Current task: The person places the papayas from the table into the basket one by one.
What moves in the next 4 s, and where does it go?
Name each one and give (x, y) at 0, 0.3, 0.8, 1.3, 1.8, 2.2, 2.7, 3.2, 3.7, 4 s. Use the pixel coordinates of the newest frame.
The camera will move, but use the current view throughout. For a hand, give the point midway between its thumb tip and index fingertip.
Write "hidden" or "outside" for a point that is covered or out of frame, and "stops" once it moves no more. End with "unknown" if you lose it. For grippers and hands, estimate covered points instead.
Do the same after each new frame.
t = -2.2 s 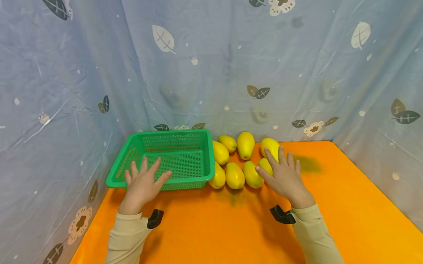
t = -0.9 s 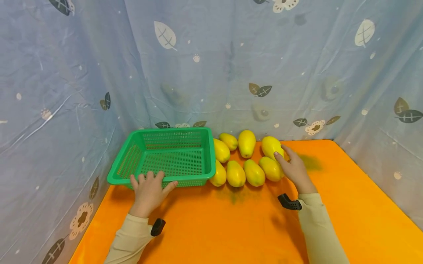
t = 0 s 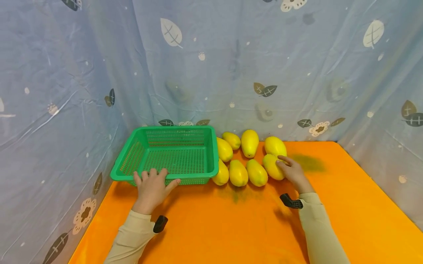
small yellow papaya: (274, 166) (254, 144) (186, 161) (181, 166) stops
small yellow papaya: (257, 173) (257, 173) (257, 173) (257, 173) (257, 173) (257, 173) (257, 173) (256, 173) (261, 162) (240, 138)
right hand: (280, 158) (261, 137) (187, 153) (189, 150) (274, 135) (284, 147) (270, 155) (257, 165) (264, 152) (244, 128)

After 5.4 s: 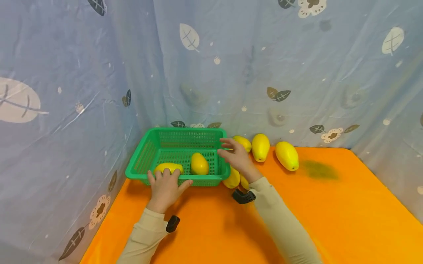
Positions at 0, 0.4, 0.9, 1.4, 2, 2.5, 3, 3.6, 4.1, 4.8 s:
small yellow papaya: (245, 182) (245, 182) (245, 182) (247, 175) (250, 174) (222, 149) (199, 163) (199, 167) stops
right hand: (221, 145) (276, 145) (268, 154) (247, 166) (251, 164) (225, 140) (199, 161) (209, 150) (264, 144) (254, 155)

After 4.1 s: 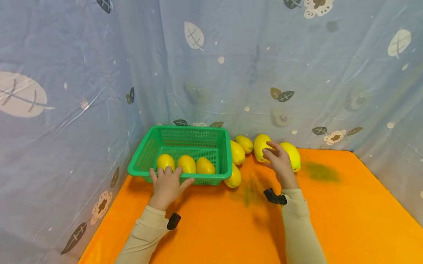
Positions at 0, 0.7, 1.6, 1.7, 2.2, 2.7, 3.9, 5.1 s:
small yellow papaya: (234, 177) (234, 177) (235, 176) (235, 176) (260, 144) (199, 152) (218, 159) (218, 159)
right hand: (267, 144) (257, 156) (234, 167) (235, 167) (265, 135) (201, 144) (312, 153) (299, 152)

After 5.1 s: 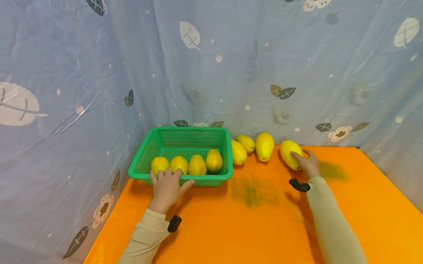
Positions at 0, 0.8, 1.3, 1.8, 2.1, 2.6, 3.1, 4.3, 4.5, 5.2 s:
large yellow papaya: (291, 155) (250, 131) (199, 155) (202, 158) (203, 164) stops
large yellow papaya: (264, 147) (264, 147) (264, 147) (264, 147) (264, 147) (264, 147) (264, 147) (252, 123) (227, 129) (206, 140)
right hand: (302, 150) (258, 125) (204, 150) (216, 141) (266, 130) (298, 154) (282, 149) (259, 118) (233, 122) (218, 138)

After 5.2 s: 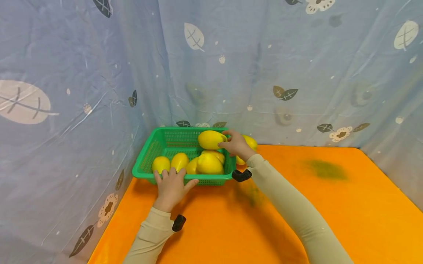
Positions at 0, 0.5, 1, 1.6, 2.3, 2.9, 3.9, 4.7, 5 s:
large yellow papaya: (240, 159) (240, 159) (240, 159) (240, 152) (251, 145) (224, 145) (214, 144) stops
right hand: (221, 138) (257, 124) (275, 140) (243, 149) (259, 140) (231, 138) (264, 132) (262, 136) (254, 138)

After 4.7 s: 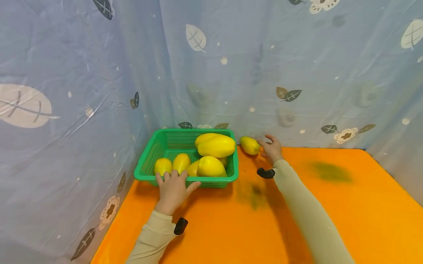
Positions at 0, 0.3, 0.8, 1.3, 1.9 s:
small yellow papaya: (250, 145) (250, 146) (253, 143) (232, 120) (206, 146)
right hand: (264, 137) (257, 140) (259, 138) (240, 116) (212, 144)

